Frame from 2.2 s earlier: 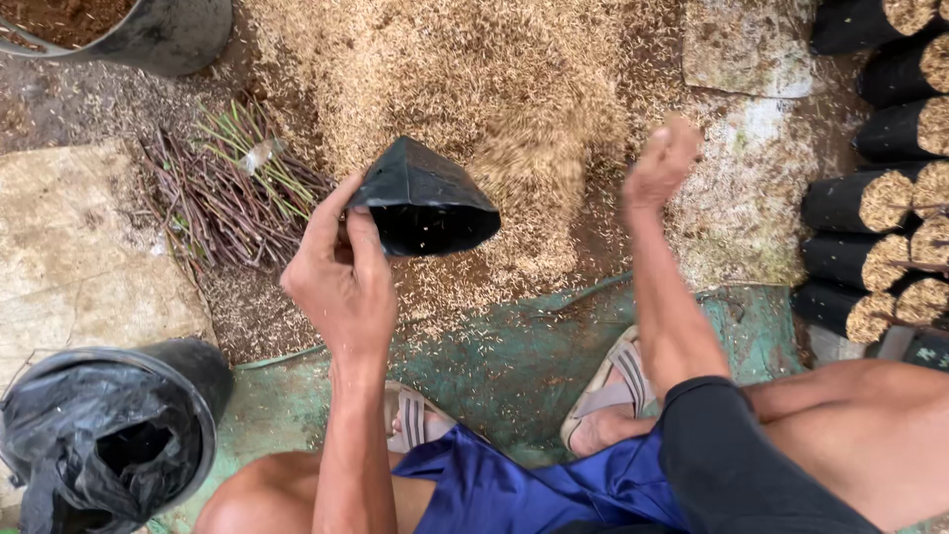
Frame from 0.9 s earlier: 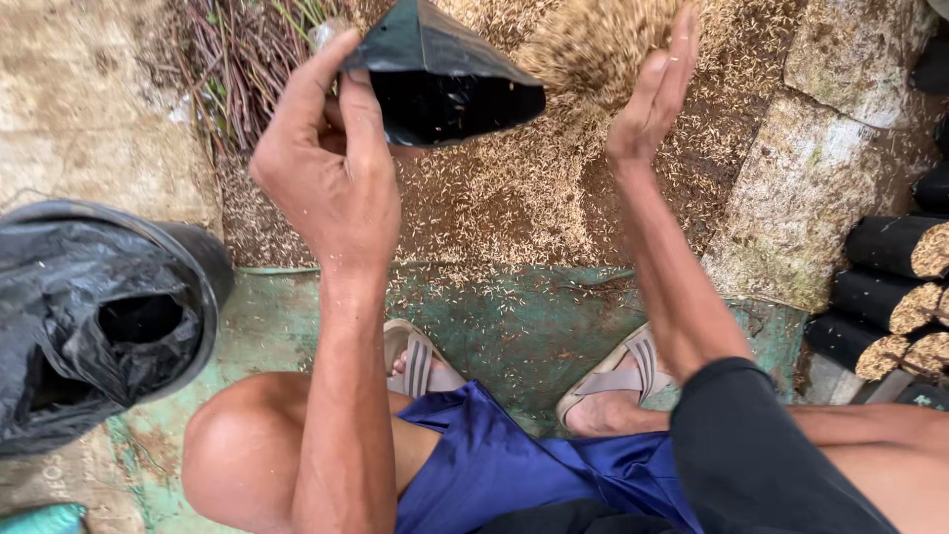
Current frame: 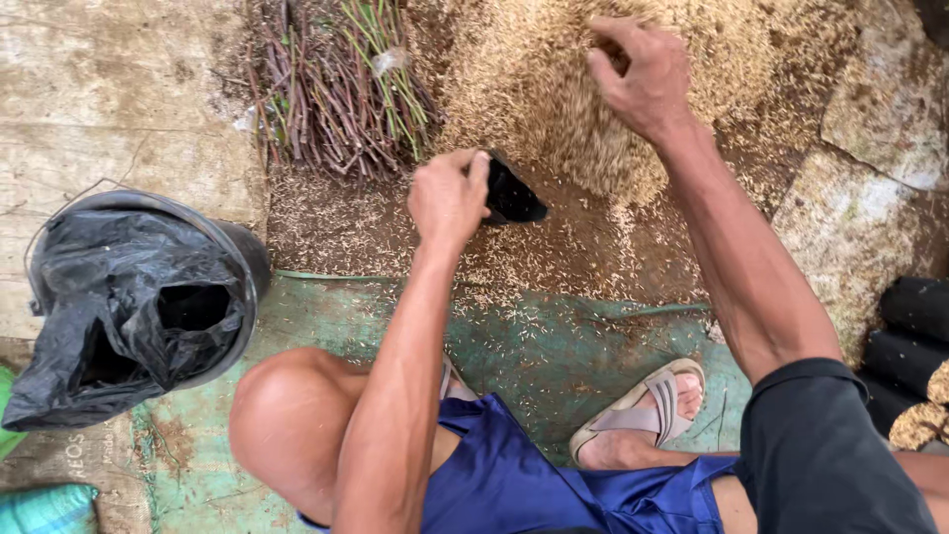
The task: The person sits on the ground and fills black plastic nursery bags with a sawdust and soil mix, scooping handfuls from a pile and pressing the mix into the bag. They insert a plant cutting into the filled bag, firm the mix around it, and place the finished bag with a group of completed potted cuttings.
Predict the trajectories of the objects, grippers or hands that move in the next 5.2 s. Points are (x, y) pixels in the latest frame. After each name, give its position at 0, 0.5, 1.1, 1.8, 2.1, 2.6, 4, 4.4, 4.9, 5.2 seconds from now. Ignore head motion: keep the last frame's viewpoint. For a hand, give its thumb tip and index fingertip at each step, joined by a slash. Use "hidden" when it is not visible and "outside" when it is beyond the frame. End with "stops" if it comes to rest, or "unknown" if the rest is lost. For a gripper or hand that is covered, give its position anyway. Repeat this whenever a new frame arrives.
black plastic nursery bag: (509, 193) (513, 177) (535, 190) (540, 157) (538, 172) (544, 168) (532, 181) (529, 181) (534, 177) (527, 174)
left hand: (479, 156)/(479, 154) (489, 149)/(483, 170) (504, 159)/(508, 165) (507, 171)/(514, 134) (517, 163)/(510, 151) (523, 156)/(514, 177) (501, 173)/(501, 183) (501, 174)/(499, 180) (487, 178)/(496, 163) (489, 173)/(495, 132)
right hand: (592, 51)/(588, 26) (638, 69)/(644, 52) (593, 105)/(576, 109) (581, 107)/(585, 77) (579, 146)/(592, 108) (642, 85)/(607, 85) (552, 171)/(552, 173) (563, 176)/(555, 162) (575, 170)/(575, 155) (561, 146)/(566, 160)

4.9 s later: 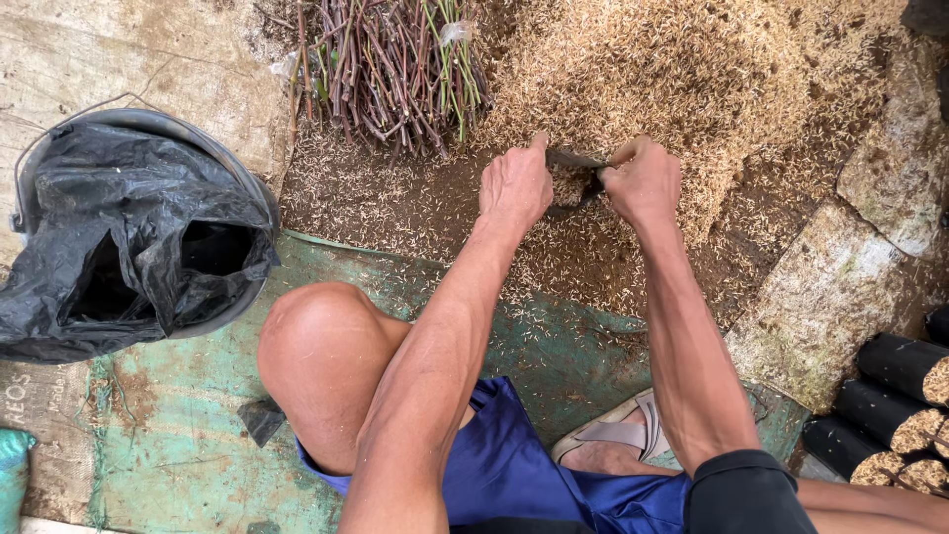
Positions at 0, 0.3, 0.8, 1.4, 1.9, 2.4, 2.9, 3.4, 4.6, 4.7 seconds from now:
black plastic nursery bag: (572, 179) (567, 174) (569, 175) (573, 177) (556, 166) (559, 174) (562, 182) stops
left hand: (521, 172)/(532, 160) (526, 167)/(539, 128) (538, 170)/(536, 153) (547, 150)/(535, 170) (525, 161)/(528, 174) (635, 124)/(627, 121) (508, 155)/(562, 132) (436, 140)/(482, 93) (381, 85)/(410, 40) (308, 59)/(332, 27)
right hand: (606, 181)/(608, 166) (599, 154)/(600, 170) (652, 148)/(661, 130) (633, 138)/(616, 140) (573, 181)/(560, 187) (610, 90)/(618, 102) (407, 31)/(409, 30) (379, 28)/(381, 15) (383, 10)/outside (401, 23)/outside

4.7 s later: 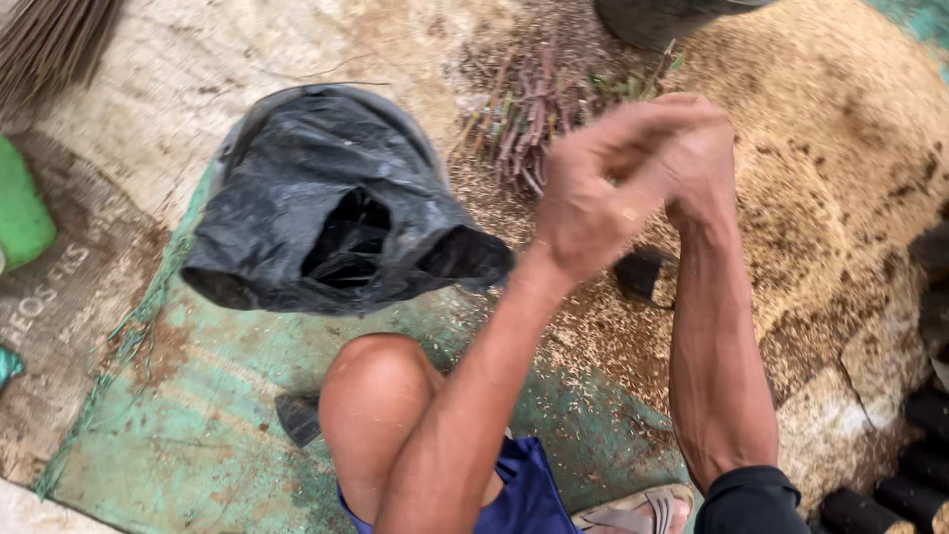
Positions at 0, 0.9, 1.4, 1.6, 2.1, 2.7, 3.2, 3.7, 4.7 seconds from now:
plant cutting with green leaf: (661, 68) (744, 273) (740, 276) (724, 272) (706, 270) hidden hidden hidden hidden
left hand: (684, 154)/(698, 136) (743, 245)/(761, 228) (718, 273)/(724, 262) (710, 266)/(719, 255) (712, 277)/(720, 264) (703, 285)/(714, 280) (698, 275)/(690, 269) (701, 277)/(701, 269) (690, 275)/(691, 271)
right hand: (637, 125)/(653, 107) (722, 293)/(732, 289) (713, 284)/(723, 280) (700, 284)/(710, 282) (682, 280)/(688, 277) (675, 282)/(690, 260) (683, 280)/(690, 272) (688, 298)/(708, 293) (722, 282)/(717, 266)

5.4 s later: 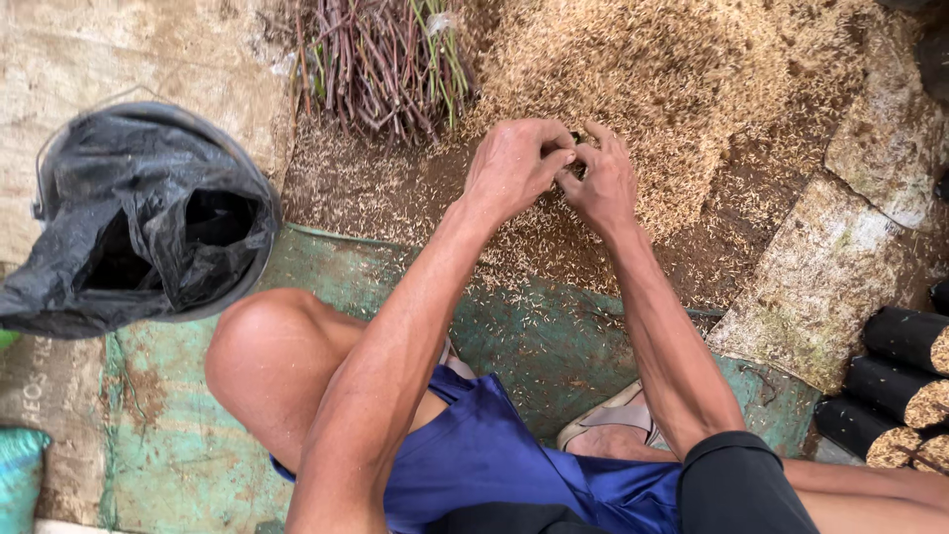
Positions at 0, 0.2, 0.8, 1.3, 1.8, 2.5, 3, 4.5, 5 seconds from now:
black plastic nursery bag: (568, 168) (568, 168) (568, 168) (568, 168) (559, 179) (550, 164) stops
plant cutting with green leaf: (575, 139) hidden hidden hidden (572, 158) (563, 137) (547, 136) hidden (536, 141)
left hand: (566, 155)/(567, 150) (571, 158)/(572, 152) (565, 154)/(568, 149) (559, 153)/(562, 145) (564, 154)/(566, 147) (547, 134)/(551, 126) (539, 145)/(543, 138) (547, 145)/(552, 136) (482, 172)/(475, 138)
right hand: (562, 171)/(569, 155) (597, 145)/(626, 118) (655, 97)/(634, 110) (611, 87)/(592, 91) (580, 166)/(581, 186) (563, 153)/(557, 170) (582, 112)/(606, 67) (507, 162)/(523, 115) (551, 160)/(557, 130)

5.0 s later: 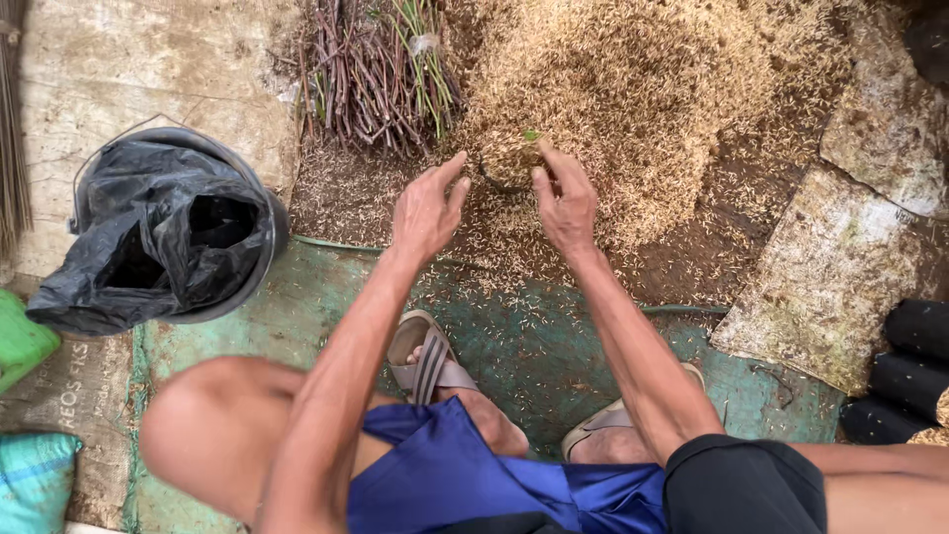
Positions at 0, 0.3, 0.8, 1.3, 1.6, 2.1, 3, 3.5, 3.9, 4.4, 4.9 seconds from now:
black plastic nursery bag: (507, 160) (507, 160) (512, 164) (514, 176) (518, 176) (511, 175) stops
left hand: (470, 178)/(462, 147) (476, 145)/(469, 134) (470, 151)/(475, 162) (490, 160)/(490, 155) (499, 173)/(503, 164) (491, 167)/(484, 150) (489, 184)/(462, 152) (495, 175)/(508, 134) (495, 171)/(503, 148) (486, 166)/(478, 167) (470, 160)/(478, 165)
right hand: (534, 163)/(539, 134) (547, 149)/(550, 129) (554, 152)/(552, 152) (550, 157)/(549, 161) (546, 157)/(547, 162) (521, 178)/(527, 141) (525, 176)/(545, 122) (533, 166)/(524, 134) (536, 167)/(525, 149) (536, 171)/(541, 175) (541, 162)/(541, 165)

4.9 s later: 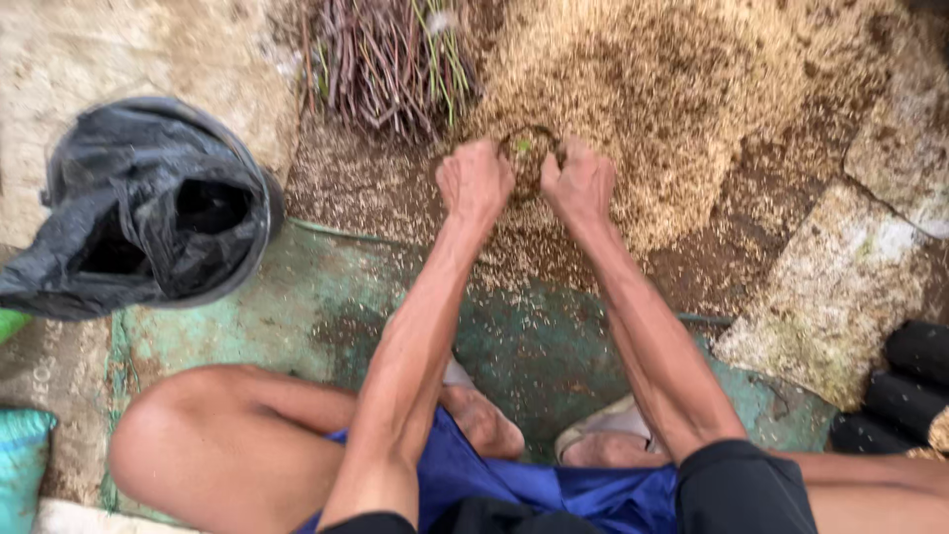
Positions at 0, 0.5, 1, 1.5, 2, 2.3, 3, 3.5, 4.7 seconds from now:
left hand: (482, 150)/(490, 155) (525, 121)/(522, 121) (509, 166)/(512, 148) (511, 171)/(516, 167) (514, 177)/(481, 160) (504, 175)/(482, 142) (489, 148)/(497, 161) (515, 131)/(509, 119) (495, 144)/(498, 108)
right hand: (556, 157)/(556, 160) (534, 135)/(537, 129) (541, 140)/(541, 131) (559, 164)/(556, 170) (564, 179)/(551, 179) (552, 203)/(528, 191) (564, 162)/(559, 163) (539, 142)/(541, 134) (558, 158)/(544, 113)

